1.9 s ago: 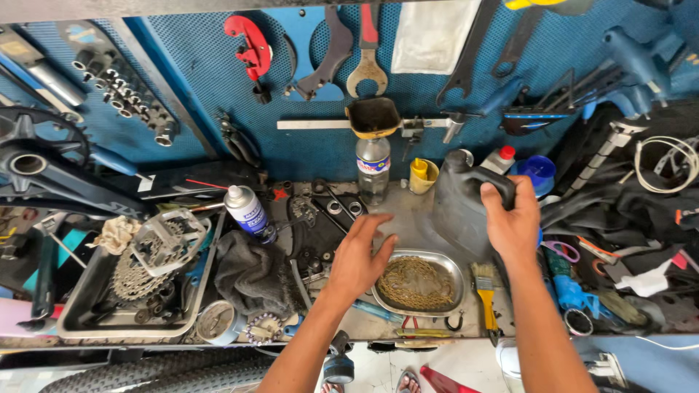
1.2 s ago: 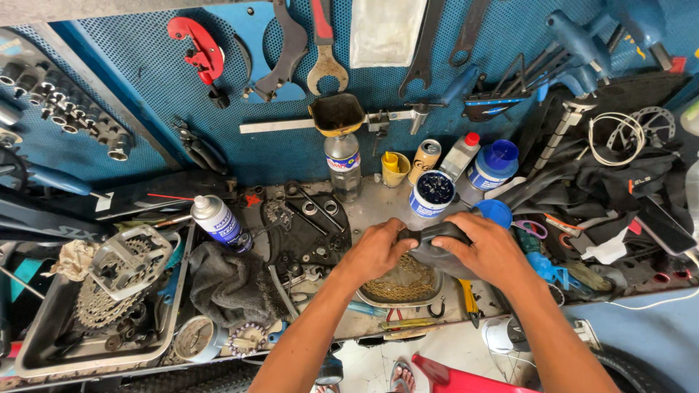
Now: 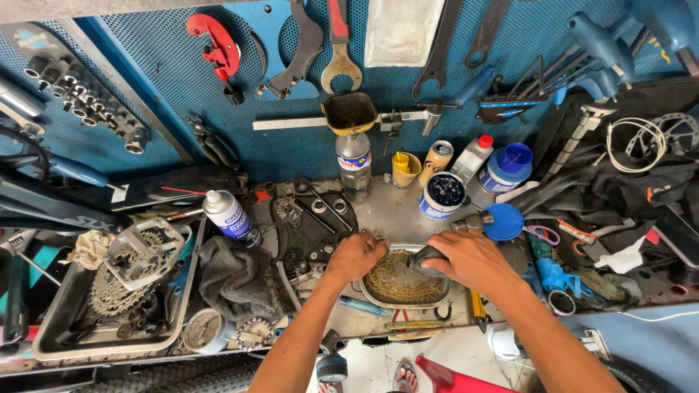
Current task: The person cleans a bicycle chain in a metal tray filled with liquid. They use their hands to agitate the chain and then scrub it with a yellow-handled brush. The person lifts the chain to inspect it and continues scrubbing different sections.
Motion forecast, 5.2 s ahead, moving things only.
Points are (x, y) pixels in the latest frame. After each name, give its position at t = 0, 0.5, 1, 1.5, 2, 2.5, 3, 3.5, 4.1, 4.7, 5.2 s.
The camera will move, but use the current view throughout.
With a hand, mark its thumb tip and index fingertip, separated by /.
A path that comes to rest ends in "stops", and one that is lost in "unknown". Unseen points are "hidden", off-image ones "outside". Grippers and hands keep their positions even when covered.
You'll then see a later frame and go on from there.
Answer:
dark grey plastic jug: (437, 262) (443, 262) (459, 259) (457, 259) (429, 249) (420, 265) (415, 244) (399, 188) stops
small dark jug cap: hidden hidden hidden hidden (390, 237) (387, 251) (382, 235) (393, 155) stops
gold bicycle chain: (402, 281) (402, 281) (402, 281) (402, 281) (402, 281) (402, 281) (402, 281) (402, 281) (402, 281) (389, 269) (387, 270)
left hand: (386, 245)/(373, 250) (373, 254)/(357, 253) (372, 260)/(358, 257) (374, 261)/(360, 253) (394, 244)/(385, 237) (397, 279)/(388, 229) (387, 249)/(389, 214) (360, 269)/(353, 244) (363, 284)/(376, 276) (361, 297)/(375, 288) (361, 297)/(374, 290)
right hand: (426, 266)/(433, 244) (426, 271)/(430, 250) (427, 273)/(426, 247) (425, 270)/(428, 248) (420, 251)/(433, 232) (414, 263)/(427, 244) (412, 246)/(423, 226) (411, 182)/(422, 181) (423, 269)/(421, 264) (410, 291)/(385, 280) (406, 286)/(380, 274)

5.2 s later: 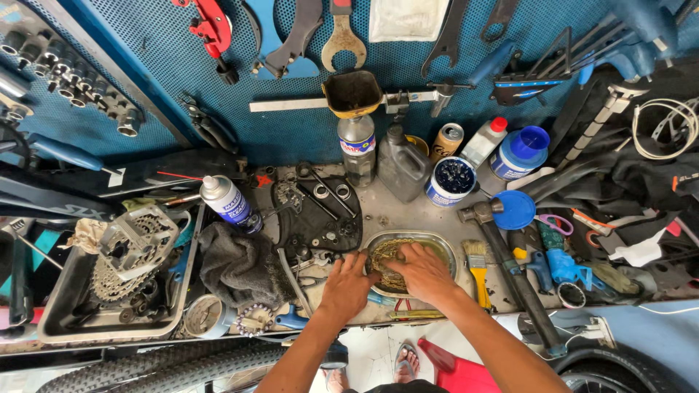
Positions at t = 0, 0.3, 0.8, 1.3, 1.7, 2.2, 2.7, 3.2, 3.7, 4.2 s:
gold bicycle chain: (391, 260) (391, 262) (394, 265) (405, 264) (418, 262) (421, 261) (425, 261) stops
left hand: (364, 285)/(378, 277) (363, 286)/(376, 278) (362, 291)/(381, 282) (376, 285)/(390, 279) (385, 277)/(405, 262) (386, 272)/(406, 251) (387, 288)/(409, 271) (402, 279)/(411, 273) (412, 286)/(415, 278) (414, 284)/(425, 275)
right hand: (411, 274)/(384, 261) (412, 275)/(385, 263) (420, 276)/(393, 264) (432, 289)/(418, 282) (447, 288)/(430, 279) (449, 295)/(428, 284) (469, 275)/(451, 262) (447, 269)/(444, 264) (448, 285)/(449, 278) (446, 276)/(450, 269)

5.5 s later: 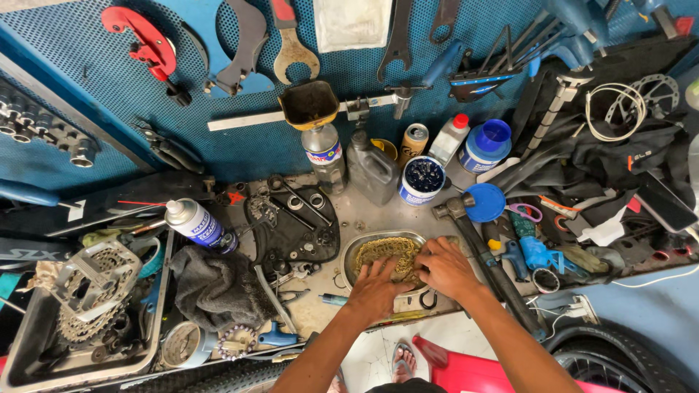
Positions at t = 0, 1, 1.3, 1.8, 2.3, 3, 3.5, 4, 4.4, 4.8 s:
gold bicycle chain: (391, 258) (391, 262) (390, 263) (386, 263) (387, 266) (385, 269) (402, 267) (407, 264) (402, 265) (394, 260)
yellow-handled brush: (444, 257) (444, 257) (444, 257) (444, 257) (444, 257) (444, 257) (444, 257) (468, 270) (431, 263) (410, 252)
left hand: (388, 306)/(413, 287) (376, 273)/(378, 265) (372, 280)/(375, 275) (358, 268)/(363, 246) (358, 275)/(379, 257) (359, 285)/(367, 273) (397, 289)/(383, 244) (413, 282)/(398, 245) (398, 287)/(381, 248) (385, 290)/(389, 262)
right hand: (420, 274)/(418, 265) (408, 279)/(409, 277) (412, 280)/(411, 278) (413, 263)/(403, 250) (419, 269)/(397, 246) (419, 274)/(405, 259) (488, 270)/(489, 251) (469, 281)/(479, 261) (450, 260)/(457, 250) (414, 252)/(420, 241)

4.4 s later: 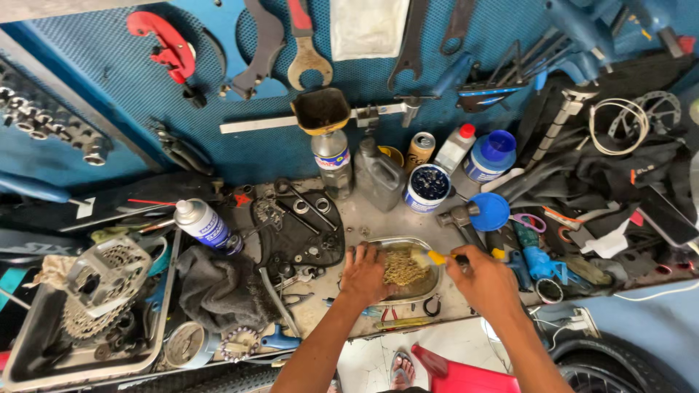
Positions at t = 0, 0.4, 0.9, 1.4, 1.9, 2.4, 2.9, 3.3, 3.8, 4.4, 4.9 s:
gold bicycle chain: (401, 269) (393, 263) (392, 267) (394, 269) (397, 270) (386, 271) (384, 269) (389, 272) (376, 273) (390, 271) (384, 278)
yellow-handled brush: (435, 258) (415, 249) (426, 246) (430, 254) (428, 253) (409, 261) (396, 275) (398, 260) (375, 265) (404, 243) (375, 257)
left hand: (397, 290)/(381, 251) (384, 293)/(388, 265) (383, 298)/(375, 288) (393, 297)/(383, 274) (384, 298)/(386, 277) (381, 295)/(371, 284) (385, 297)/(371, 261) (381, 292)/(372, 265) (368, 288)/(363, 265) stops
right hand: (449, 263)/(456, 253) (413, 255)/(419, 244) (425, 247)/(440, 253) (422, 252)/(429, 248) (421, 255)/(427, 252) (404, 264)/(406, 257) (392, 275)/(395, 269) (394, 264)/(398, 258) (388, 265)/(392, 259) (401, 251)/(409, 250) (389, 259)/(390, 254)

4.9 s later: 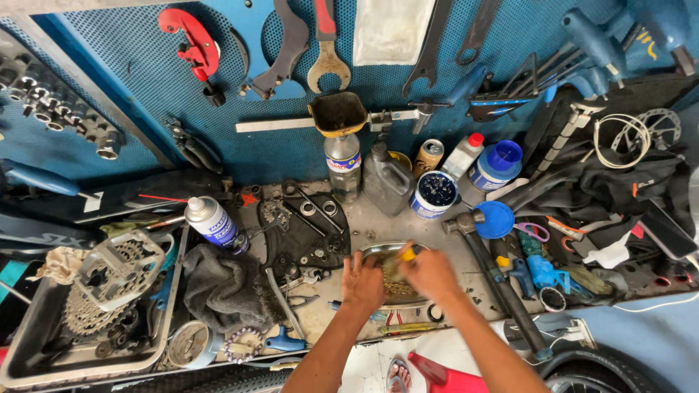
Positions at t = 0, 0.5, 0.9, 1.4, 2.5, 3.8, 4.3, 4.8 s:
yellow-handled brush: (405, 255) (406, 268) (420, 270) (432, 261) (438, 254) (434, 254) (433, 250) (433, 261)
left hand: (383, 294)/(375, 272) (379, 295)/(373, 277) (382, 288)/(375, 272) (385, 288)/(375, 273) (378, 287)/(380, 274) (390, 286)/(391, 266) (392, 290)/(390, 270) (391, 291)/(390, 274)
right hand: (403, 262)/(404, 257) (403, 272)/(407, 270) (412, 277)/(415, 276) (414, 270)/(419, 266) (424, 263)/(429, 263) (421, 266)/(434, 269) (426, 261)/(432, 260) (429, 268)/(432, 262)

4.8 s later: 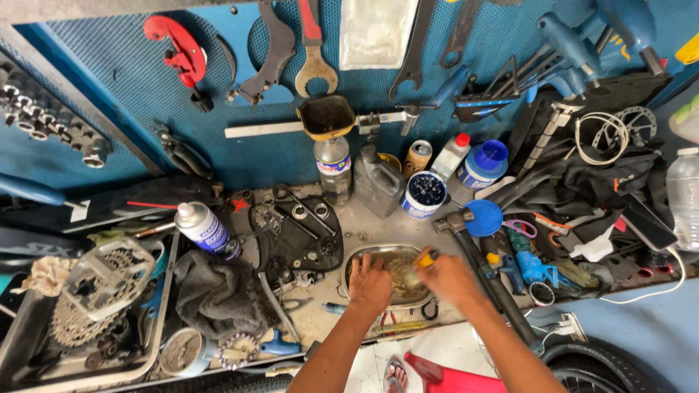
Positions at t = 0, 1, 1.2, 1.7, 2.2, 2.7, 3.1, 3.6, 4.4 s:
gold bicycle chain: (400, 277) (389, 276) (382, 279) (387, 277) (387, 276) (387, 274) (388, 273) (393, 273) (392, 280)
yellow-handled brush: (424, 261) (420, 253) (395, 267) (415, 263) (408, 265) (394, 282) (406, 282) (420, 271) (407, 267)
left hand: (384, 292)/(382, 275) (382, 295)/(372, 267) (381, 295)/(373, 266) (379, 292)/(369, 270) (379, 293)/(370, 272) (378, 291)/(370, 271) (376, 292)/(369, 271) (379, 288)/(369, 265) (379, 294)/(370, 271)
right hand: (420, 268)/(423, 262) (408, 265)/(416, 266) (396, 273)/(401, 272) (403, 272)/(409, 269) (400, 277)/(410, 276) (402, 286)/(395, 280) (408, 289)/(400, 283) (411, 280)/(405, 275) (404, 274)/(397, 271)

